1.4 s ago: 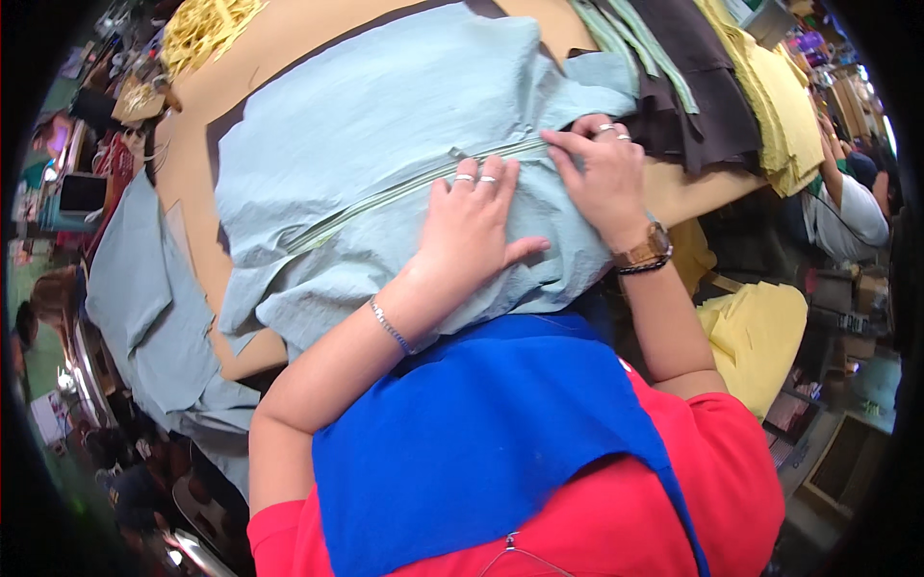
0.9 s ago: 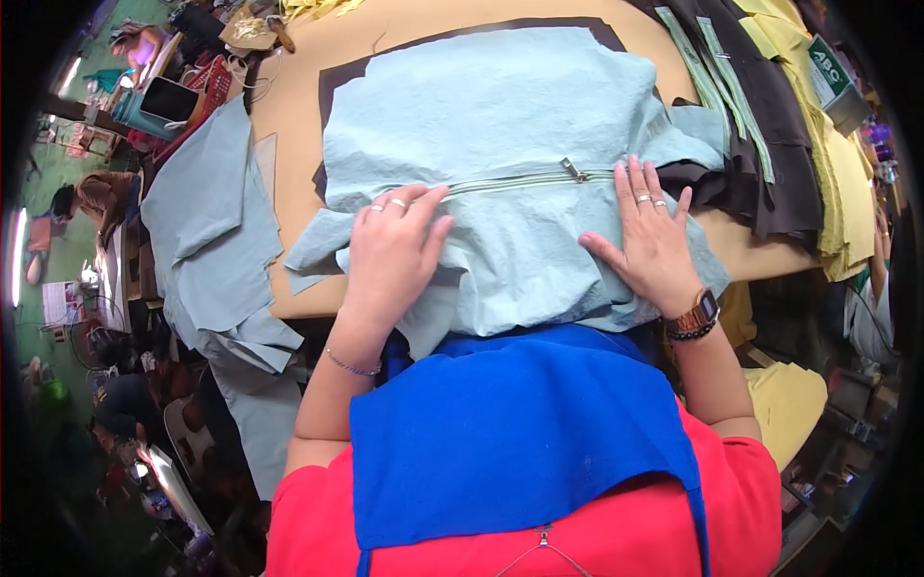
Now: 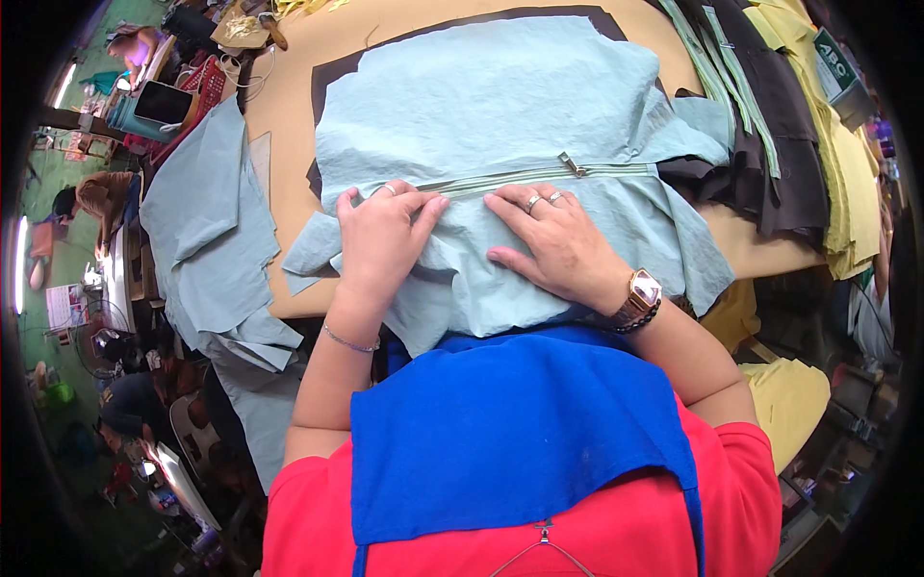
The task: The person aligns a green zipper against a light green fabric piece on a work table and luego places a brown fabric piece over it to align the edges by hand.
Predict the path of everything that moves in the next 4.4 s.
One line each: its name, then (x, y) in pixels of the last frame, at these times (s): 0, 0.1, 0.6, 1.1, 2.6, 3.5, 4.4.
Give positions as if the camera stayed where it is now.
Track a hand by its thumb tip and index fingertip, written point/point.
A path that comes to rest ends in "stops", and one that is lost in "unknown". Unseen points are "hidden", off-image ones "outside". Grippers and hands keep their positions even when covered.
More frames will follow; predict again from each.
left hand: (442, 201)/(431, 200) (441, 200)/(430, 201) (438, 195)/(431, 195) (437, 196)/(429, 197) (375, 212)/(366, 207) (377, 218)/(368, 216) (405, 209)/(392, 209)
right hand: (495, 253)/(492, 198) (491, 253)/(488, 196) (480, 250)/(479, 188) (482, 258)/(475, 197) (447, 258)/(442, 197) (443, 260)/(426, 200) (447, 258)/(444, 191)

